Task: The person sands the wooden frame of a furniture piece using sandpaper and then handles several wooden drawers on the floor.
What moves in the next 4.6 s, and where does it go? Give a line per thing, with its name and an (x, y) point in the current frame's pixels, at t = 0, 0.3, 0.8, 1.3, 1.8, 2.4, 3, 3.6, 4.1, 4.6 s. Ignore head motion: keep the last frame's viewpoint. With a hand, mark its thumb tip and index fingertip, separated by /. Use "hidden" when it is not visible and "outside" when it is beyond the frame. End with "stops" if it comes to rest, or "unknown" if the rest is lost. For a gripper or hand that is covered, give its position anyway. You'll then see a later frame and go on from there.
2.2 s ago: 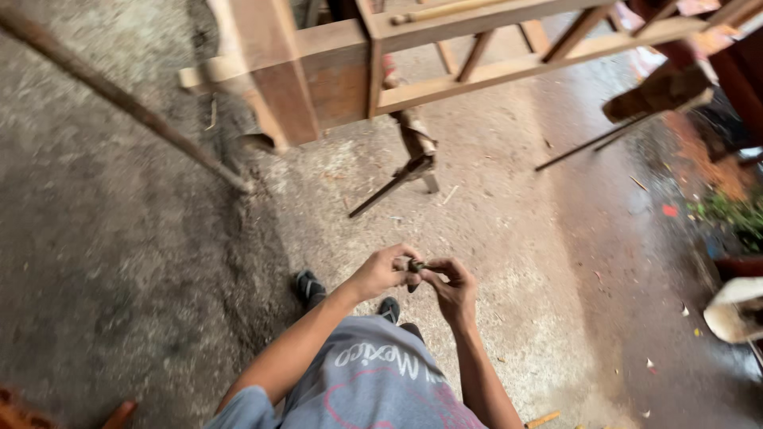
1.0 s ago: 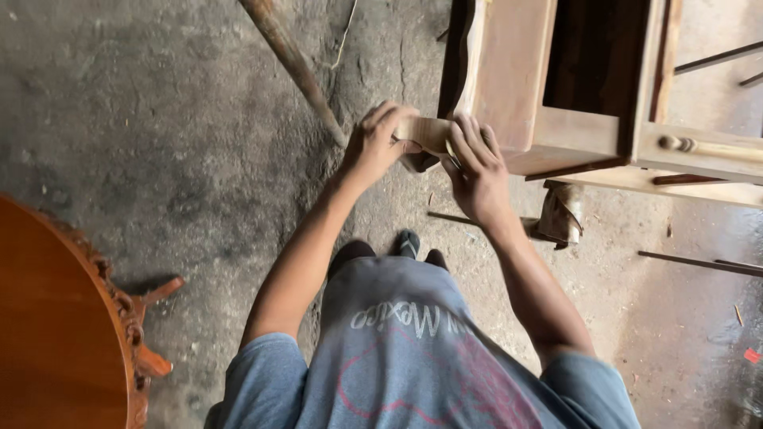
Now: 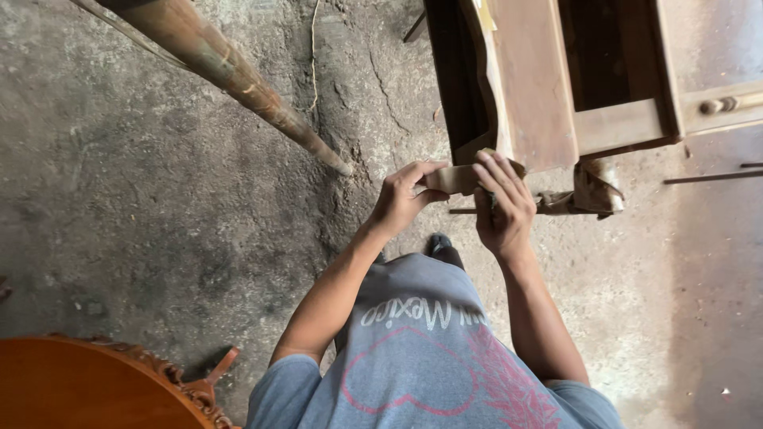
dark gray sandpaper piece: (507, 170) (506, 168) (464, 181) (398, 123) (470, 148) (470, 144) (458, 149) (464, 152) (477, 154) (471, 151)
left hand: (444, 194)/(442, 166) (442, 193)/(434, 170) (448, 217)/(448, 176) (396, 135)/(405, 119) (463, 155)/(467, 160) (466, 154)/(460, 158) (462, 152)/(453, 171) (470, 153)/(461, 164) (478, 156)/(469, 175) (472, 156)/(483, 153)
right hand: (476, 187)/(472, 166) (483, 178)/(483, 157) (494, 193)/(489, 177) (530, 136)/(536, 121) (524, 100)/(537, 90) (534, 101)/(542, 93) (549, 112)/(552, 99) (560, 130)/(565, 112) (576, 134)/(576, 115) (570, 138)/(562, 118)

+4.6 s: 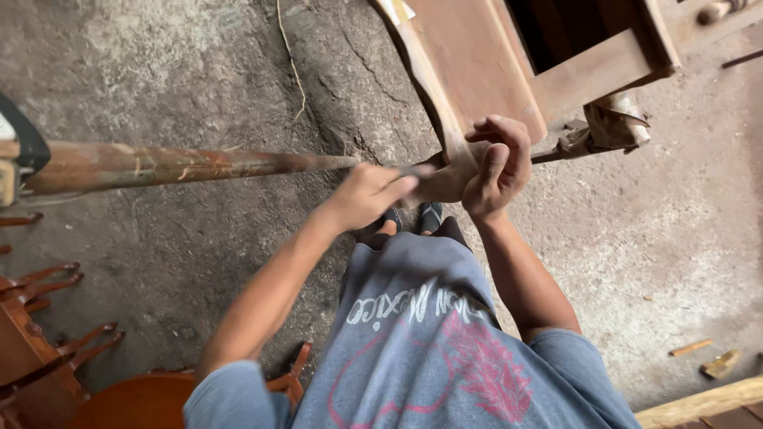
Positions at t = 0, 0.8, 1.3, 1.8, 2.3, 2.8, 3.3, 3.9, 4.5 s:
dark gray sandpaper piece: (411, 173) (386, 183) (428, 165) (381, 184) (424, 174) (366, 203) (380, 186) (421, 156) (341, 213)
left hand: (411, 181)/(428, 169) (387, 184)/(406, 172) (418, 164)/(421, 186) (374, 176)/(398, 187) (411, 179)/(427, 179) (386, 205)/(387, 197) (396, 195)/(398, 192) (425, 165)/(421, 161) (333, 194)/(336, 203)
right hand: (499, 147)/(493, 120) (499, 157)/(490, 127) (494, 158)/(485, 128) (494, 159)/(485, 131) (495, 159)/(486, 132) (492, 161)/(482, 133) (479, 165)/(474, 136) (474, 143)/(474, 124) (483, 160)/(480, 135)

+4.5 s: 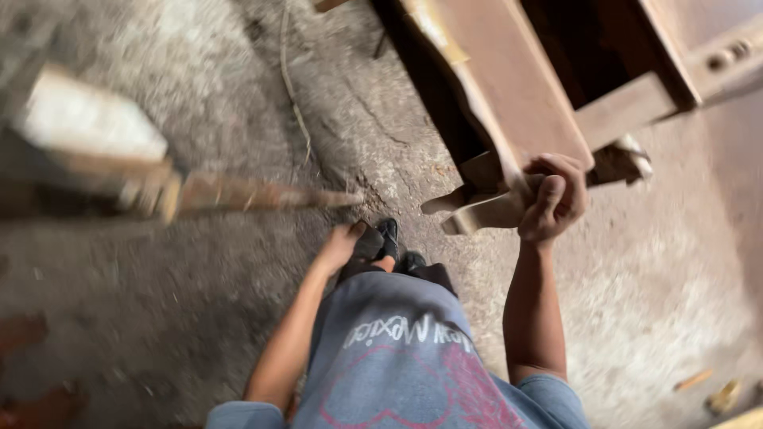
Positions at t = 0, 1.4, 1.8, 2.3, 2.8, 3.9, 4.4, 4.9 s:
dark gray sandpaper piece: (368, 243) (121, 316) (82, 235) (55, 95) outside outside outside outside
left hand: (362, 224)/(362, 234) (126, 306)/(140, 298) (79, 234)/(86, 228) (59, 98)/(64, 93) outside outside outside outside
right hand: (557, 179)/(543, 158) (117, 326)/(98, 309) (88, 244)/(69, 212) (53, 106)/(34, 67) outside outside outside outside

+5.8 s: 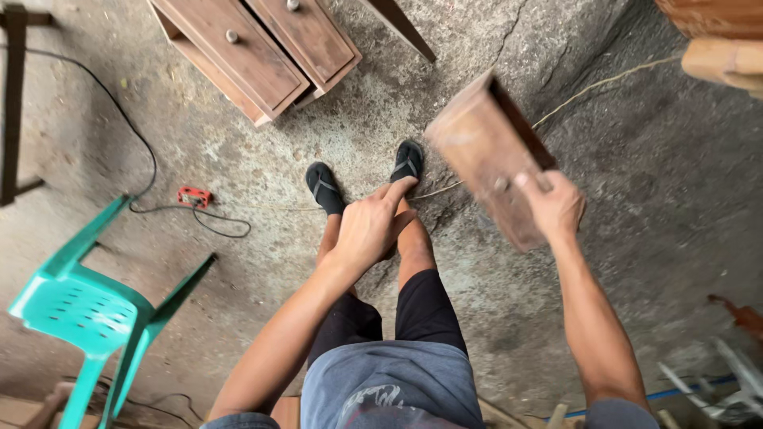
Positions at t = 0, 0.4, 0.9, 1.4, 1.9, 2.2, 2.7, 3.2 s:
dark gray sandpaper piece: (354, 271) (397, 241) (378, 221) (256, 117) (243, 132) (220, 142) (185, 171) (175, 163)
small dark wooden drawer with knob: (495, 161) (482, 32) (453, 32) (463, 54) stops
light wooden drawer with knob: (230, 56) (230, 56) (230, 56) (230, 56) (247, 59) (220, 86) (206, 118) (197, 111)
wooden drawer with knob and pale bottom: (310, 38) (310, 38) (310, 38) (310, 38) (310, 38) (267, 54) (289, 59) (319, 130)
left hand: (411, 216)/(411, 180) (416, 209)/(406, 176) (392, 188)/(380, 155) (263, 112)/(243, 98) (239, 97)/(220, 91) (212, 105)/(202, 103) (183, 140)/(177, 133) (179, 133)/(178, 123)
right hand: (519, 179)/(537, 184) (476, 43)/(504, 26) (456, 32)/(480, 10) (311, 51)/(324, 14) (253, 111)/(270, 50) (218, 110)/(209, 79) (270, 40)/(270, 36) (303, 170)/(304, 167)

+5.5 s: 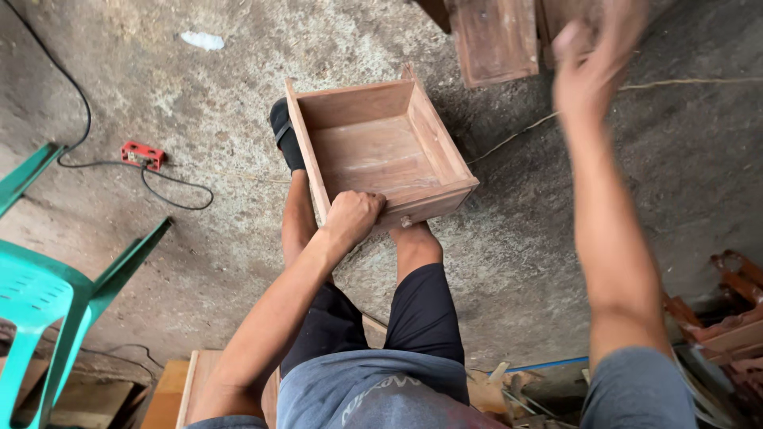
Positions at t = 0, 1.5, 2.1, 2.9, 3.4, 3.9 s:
dark gray sandpaper piece: hidden (367, 286) (352, 312) outside hidden hidden
light wooden drawer with knob: (376, 153) (540, 124) (546, 111) stops
left hand: (372, 207)/(374, 205) (395, 256)/(402, 235) (374, 262)/(372, 232) outside unknown
right hand: (525, 80)/(569, 31) (530, 140)/(531, 131) (443, 251)/(441, 220) outside unknown

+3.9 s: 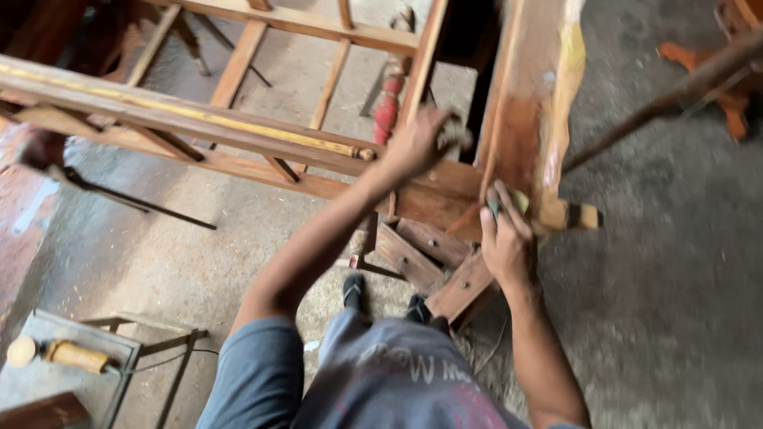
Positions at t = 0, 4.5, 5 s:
right hand: (489, 210)/(492, 193) (469, 93)/(482, 70) (472, 102)/(482, 84)

